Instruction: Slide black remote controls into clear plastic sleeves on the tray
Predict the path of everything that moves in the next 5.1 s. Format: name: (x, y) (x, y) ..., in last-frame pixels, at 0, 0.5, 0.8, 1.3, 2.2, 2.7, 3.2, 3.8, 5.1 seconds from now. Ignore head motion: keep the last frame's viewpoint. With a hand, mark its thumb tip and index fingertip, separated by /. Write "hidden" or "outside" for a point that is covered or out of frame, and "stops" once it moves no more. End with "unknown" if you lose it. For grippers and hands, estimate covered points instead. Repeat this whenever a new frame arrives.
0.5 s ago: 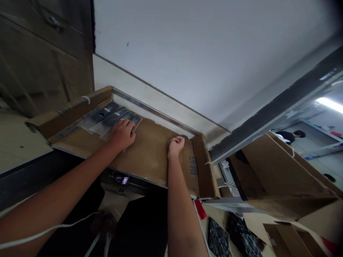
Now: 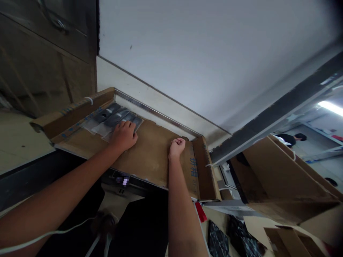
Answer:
black remote control: (132, 127) (132, 127) (132, 127) (134, 128) (141, 137) (140, 137) (140, 137) (148, 138) (154, 137)
clear plastic sleeve: (137, 123) (137, 123) (137, 123) (138, 125) (144, 135) (144, 136) (144, 136) (150, 137) (158, 136)
left hand: (135, 133)/(135, 128) (135, 133)/(135, 128) (135, 134)/(135, 128) (136, 134)/(136, 128) (141, 140)/(142, 134) (141, 140)/(142, 134) (141, 140)/(142, 135) (145, 144)/(147, 137) (145, 143)/(146, 137)

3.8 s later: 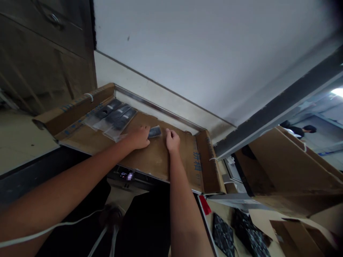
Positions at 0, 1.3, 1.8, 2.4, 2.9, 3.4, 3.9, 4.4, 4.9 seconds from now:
black remote control: (150, 133) (155, 133) (154, 127) (148, 129) stops
clear plastic sleeve: (152, 133) (159, 132) (161, 122) (198, 125) (173, 154) (178, 149) (180, 143) (181, 143) (183, 156)
left hand: (147, 140)/(149, 132) (147, 138)/(148, 132) (146, 134)/(146, 127) (142, 134)/(142, 127) (144, 134)/(142, 127) stops
right hand: (167, 130)/(166, 135) (176, 128)/(172, 137) (180, 103)/(176, 117) (233, 123)/(232, 127) (191, 142)/(191, 142) (163, 143)/(176, 142) (167, 154)/(174, 141) (172, 148)/(179, 145) (199, 151)/(199, 144)

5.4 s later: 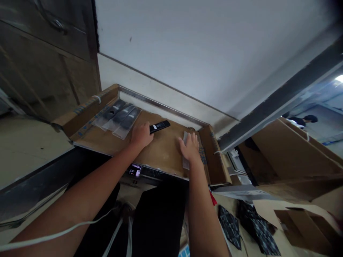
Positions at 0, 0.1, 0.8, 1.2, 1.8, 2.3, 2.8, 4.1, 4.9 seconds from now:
black remote control: (155, 128) (155, 128) (155, 128) (155, 129) (172, 132) (182, 141) (184, 142) (189, 147) (189, 147)
clear plastic sleeve: (186, 153) (186, 157) (194, 146) (198, 145) (198, 153) stops
black remote control: (129, 119) (129, 119) (129, 119) (129, 119) (129, 119) (129, 119) (129, 119) hidden (162, 140)
clear plastic sleeve: (126, 124) (126, 124) (126, 124) (126, 124) (126, 124) (126, 124) (126, 124) hidden (167, 139)
left hand: (151, 133)/(149, 128) (151, 133)/(149, 128) (151, 133)/(149, 129) (151, 132)/(149, 129) (161, 137)/(158, 138) (157, 136)/(156, 138) (157, 136)/(156, 139) unknown
right hand: (180, 140)/(188, 135) (178, 138)/(187, 134) (179, 138)/(186, 133) (186, 137)/(190, 132) (171, 130)/(172, 131) (181, 145)/(184, 140) (183, 145)/(185, 142) (170, 144)/(170, 147) (176, 139)/(172, 142)

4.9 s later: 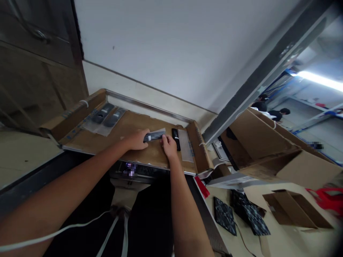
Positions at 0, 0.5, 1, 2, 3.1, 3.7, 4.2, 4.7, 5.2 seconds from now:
black remote control: (151, 136) (149, 136) (144, 128) (127, 117) (133, 118) stops
clear plastic sleeve: (155, 135) (153, 134) (150, 123) (164, 136) (155, 152) (159, 137) (156, 147) (156, 149) (170, 149)
left hand: (145, 143)/(149, 135) (145, 139)/(146, 132) (143, 134)/(141, 132) (129, 125)/(128, 124) (132, 127)/(131, 126) stops
right hand: (164, 135)/(161, 138) (166, 136)/(164, 140) (161, 113)/(160, 117) (180, 128)/(179, 133) (149, 131)/(159, 127) (147, 140)/(158, 136) (164, 159)/(160, 167) (154, 163)/(149, 169) (180, 162)/(180, 166)

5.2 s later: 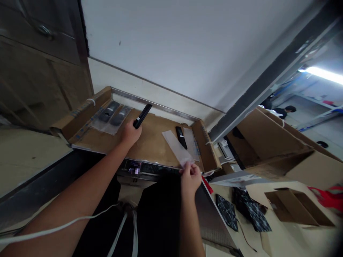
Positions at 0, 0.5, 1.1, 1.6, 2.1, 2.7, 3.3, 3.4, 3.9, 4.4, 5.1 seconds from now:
black remote control: (141, 118) (141, 118) (149, 125) (154, 131) (162, 135) (172, 135) (176, 134) stops
clear plastic sleeve: (177, 148) (192, 144) (197, 144) stops
black remote control: (120, 116) (120, 116) (120, 116) (120, 116) (120, 116) (120, 116) (120, 116) (120, 116) (120, 116) (134, 126) (150, 141)
clear plastic sleeve: (117, 121) (117, 121) (117, 121) (117, 121) (117, 121) (117, 121) (117, 121) (117, 121) (117, 121) (132, 130) (149, 141)
left hand: (140, 126)/(138, 125) (140, 127)/(139, 124) (147, 131)/(145, 126) (152, 136)/(153, 129) (155, 143)/(162, 134) (170, 146)/(171, 135) (175, 145)/(177, 134) (175, 145)/(177, 134) (165, 133)/(166, 131) (138, 131)/(133, 124) (149, 145)/(152, 139)
right hand: (188, 161)/(188, 165) (199, 157)/(199, 156) (170, 147)/(168, 145) (167, 146)/(164, 146) (167, 146)/(165, 145) (176, 147)/(175, 144) (176, 147)/(174, 145) (175, 147)/(173, 145) (176, 147)/(174, 145) (172, 146)/(170, 145) (164, 142)/(162, 150)

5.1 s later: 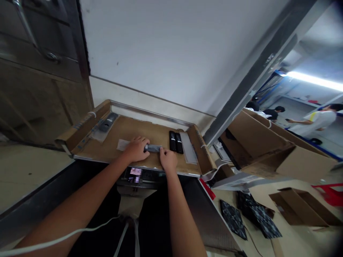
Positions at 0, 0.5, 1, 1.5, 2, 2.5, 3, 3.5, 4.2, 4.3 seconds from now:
black remote control: (148, 148) (149, 149) (151, 145) (151, 145) (151, 145) (147, 139) (144, 137) (132, 128) (133, 132) (132, 135)
clear plastic sleeve: (147, 148) (148, 149) (151, 145) (153, 145) (153, 145) (153, 136) (162, 129) (165, 150) (154, 152) (155, 153)
left hand: (147, 151)/(150, 145) (147, 151)/(150, 145) (147, 150)/(151, 143) (144, 148)/(151, 141) (145, 148)/(151, 141) (145, 142)/(146, 139) (142, 141)/(143, 134) (134, 137)/(130, 131) (147, 141)/(145, 136) (149, 146)/(149, 141)
right hand: (162, 148)/(160, 156) (163, 151)/(161, 158) (168, 145)/(167, 154) (168, 141)/(163, 152) (165, 143)/(163, 153) (162, 130)/(162, 142) (185, 121)/(182, 130) (185, 144)/(187, 148) (175, 149)/(177, 153) (176, 149)/(177, 153)

